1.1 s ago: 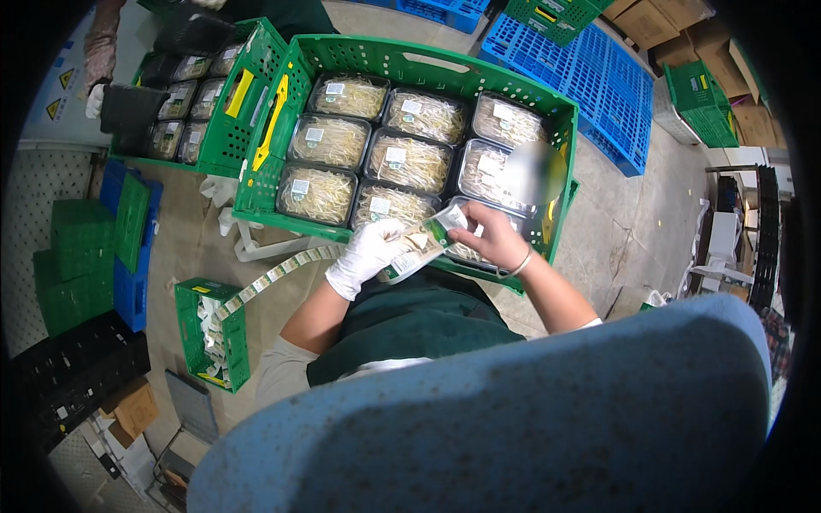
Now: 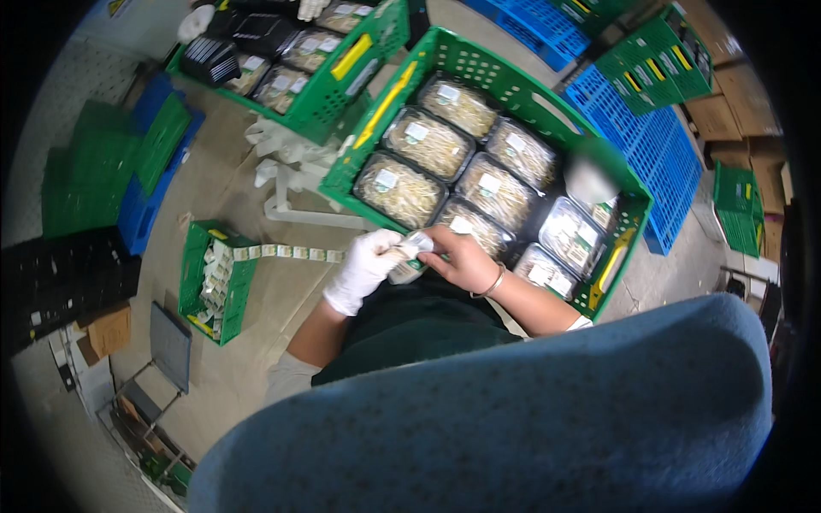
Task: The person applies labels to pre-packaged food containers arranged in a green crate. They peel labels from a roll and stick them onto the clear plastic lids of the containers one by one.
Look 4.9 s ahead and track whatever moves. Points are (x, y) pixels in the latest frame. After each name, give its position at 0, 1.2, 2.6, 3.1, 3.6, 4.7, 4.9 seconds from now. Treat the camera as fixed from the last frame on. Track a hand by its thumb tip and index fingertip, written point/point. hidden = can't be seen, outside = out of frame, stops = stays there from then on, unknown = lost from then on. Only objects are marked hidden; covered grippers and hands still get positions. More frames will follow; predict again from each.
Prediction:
long strip of labels on backing paper: (403, 267) (347, 232) (399, 223) (423, 242) (453, 264) (409, 263) (397, 263)
green and white product label: hidden hidden (419, 210) (525, 164) (532, 161) stops
green and white product label: hidden hidden hidden hidden (467, 250) (502, 206) (510, 202)
left hand: (407, 251)/(407, 248) (352, 228)/(355, 220) (400, 222)/(398, 220) (423, 245)/(423, 242) (458, 246)/(456, 242) (409, 261)/(406, 261) (387, 265)/(388, 263)
right hand: (420, 257)/(422, 243) (448, 149)/(456, 133) (431, 222)/(430, 207) (534, 166)/(545, 150) (477, 249)/(478, 242) (516, 207)/(525, 202) (475, 245)/(483, 231)

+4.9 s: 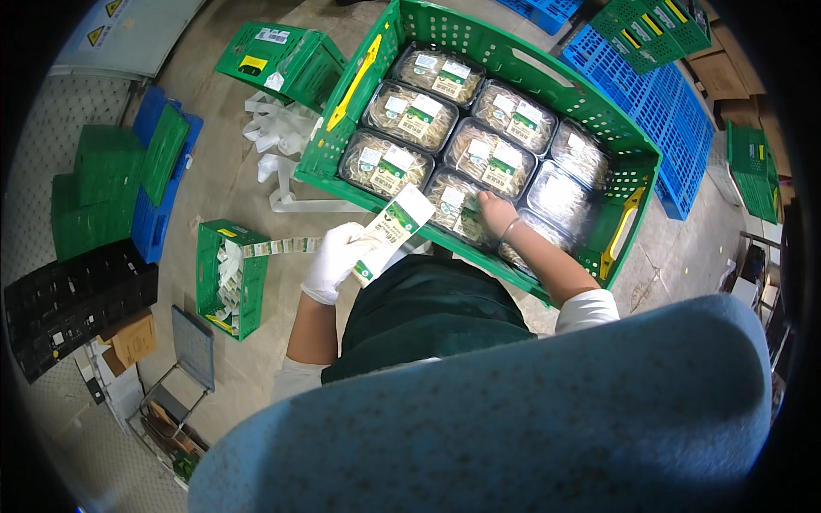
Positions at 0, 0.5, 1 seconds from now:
long strip of labels on backing paper: (382, 240) (422, 249) (473, 268)
green and white product label: (473, 215) (483, 229) (483, 229)
green and white product label: hidden (459, 220) (566, 224)
left hand: (372, 242)/(373, 241) (423, 243)/(426, 231) (476, 261)/(477, 256)
right hand: (475, 216)/(481, 200) (484, 210)/(483, 205) (576, 218)/(584, 216)

